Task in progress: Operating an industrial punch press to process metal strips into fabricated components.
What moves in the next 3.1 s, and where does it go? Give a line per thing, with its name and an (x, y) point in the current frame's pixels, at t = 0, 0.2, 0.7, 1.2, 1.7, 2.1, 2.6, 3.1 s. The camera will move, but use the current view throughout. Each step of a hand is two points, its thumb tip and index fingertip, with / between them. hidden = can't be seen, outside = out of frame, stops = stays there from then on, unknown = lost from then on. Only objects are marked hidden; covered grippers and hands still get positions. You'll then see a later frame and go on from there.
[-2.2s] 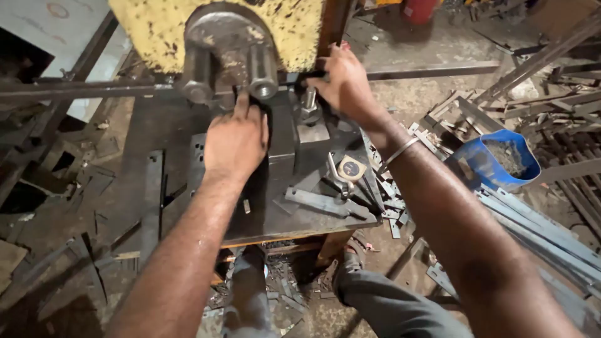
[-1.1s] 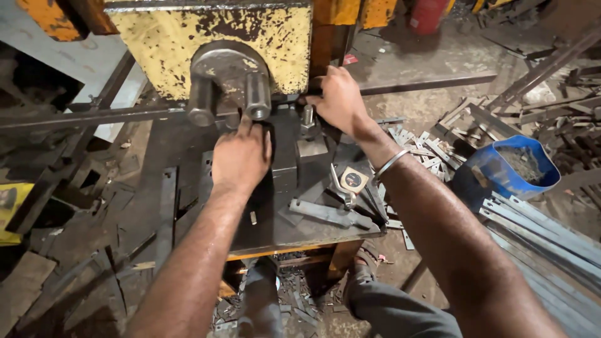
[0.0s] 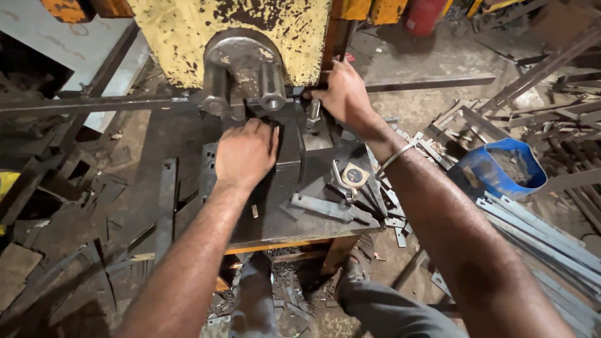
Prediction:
flat grey metal strip: (302, 93) (306, 93) (305, 93) (308, 95) (306, 91) (344, 93) (404, 162) (420, 190)
right hand: (307, 95)/(319, 79) (310, 92)/(318, 76) (305, 94)/(312, 75) (311, 95)/(335, 80) (315, 95)/(316, 74) (354, 105)/(353, 89) (432, 181)/(447, 159) (450, 210)/(468, 188)

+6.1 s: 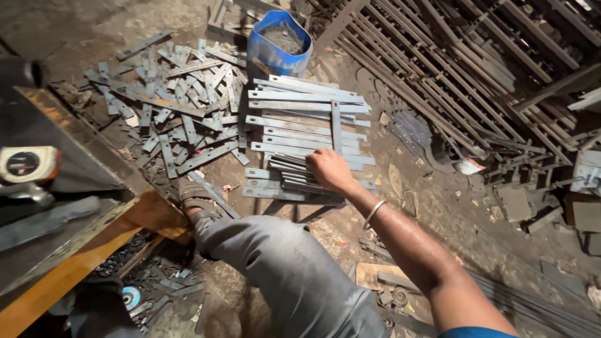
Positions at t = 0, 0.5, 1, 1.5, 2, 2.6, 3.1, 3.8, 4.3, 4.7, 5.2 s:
flat grey metal strip: hidden (310, 164) (247, 111) (76, 137) (9, 185) (63, 278) (32, 272) (57, 255) (35, 238) outside outside
right hand: (307, 165)/(308, 158) (314, 166)/(313, 160) (255, 121)/(252, 114) (115, 168)/(95, 136) (58, 215)/(11, 178) (83, 243)/(91, 248) (57, 283)/(79, 266) (86, 239)/(65, 240) (66, 229)/(54, 222) (0, 116)/outside outside

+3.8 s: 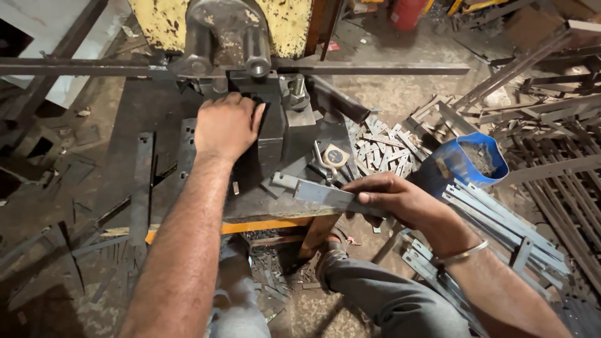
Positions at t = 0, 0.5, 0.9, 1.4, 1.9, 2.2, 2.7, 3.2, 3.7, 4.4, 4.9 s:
flat grey metal strip: (336, 198) (339, 183) (340, 94) (294, 73) (293, 67) (291, 66) (290, 74) (290, 73) (295, 73) (296, 71) (285, 75)
left hand: (263, 108)/(245, 114) (264, 107)/(245, 113) (264, 110)/(251, 102) (265, 109)/(251, 101) (263, 109)/(248, 102) (264, 109)/(249, 101) (262, 107)/(245, 99) stops
right hand: (360, 200)/(342, 193) (363, 188)/(346, 180) (356, 115)/(355, 93) (306, 81)/(312, 68) (303, 77)/(316, 64) (300, 73)/(307, 59) (292, 73)/(303, 58) (291, 73)/(298, 57) (293, 69)/(300, 53) (296, 70)/(303, 52) (286, 74)/(295, 53)

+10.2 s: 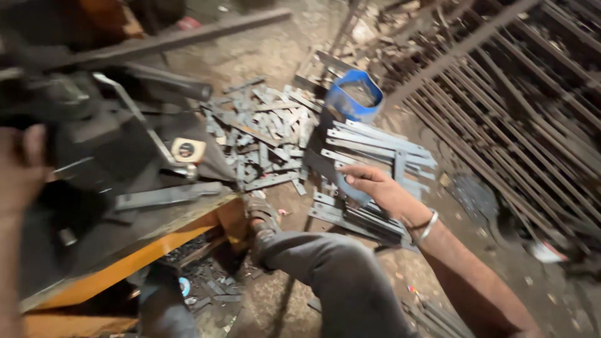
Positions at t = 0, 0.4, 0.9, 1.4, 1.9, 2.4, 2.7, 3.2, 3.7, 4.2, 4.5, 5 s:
flat grey metal strip: (351, 186) (223, 184) (156, 161) (108, 81) (97, 81) (98, 75) (96, 74) (91, 78) (92, 85) (109, 79) (106, 85) (94, 87)
left hand: (43, 137)/(23, 153) (56, 131)/(35, 151) (55, 129)/(37, 145) (57, 139)/(35, 135) (61, 139)/(38, 137) (62, 138)/(33, 133) (61, 135)/(30, 132) (64, 135)/(36, 135) (53, 136)/(33, 141) (44, 137)/(29, 146) (49, 138)/(32, 145) (59, 143)/(32, 128)
right hand: (349, 182)/(341, 175) (260, 197)/(239, 182) (194, 171)/(176, 147) (142, 85)/(129, 72) (103, 74)/(95, 51) (107, 78)/(132, 66) (102, 78)/(103, 55) (93, 78)/(92, 55) (99, 79)/(93, 53) (101, 74)/(107, 48) (94, 82)/(93, 48) (96, 84)/(91, 59)

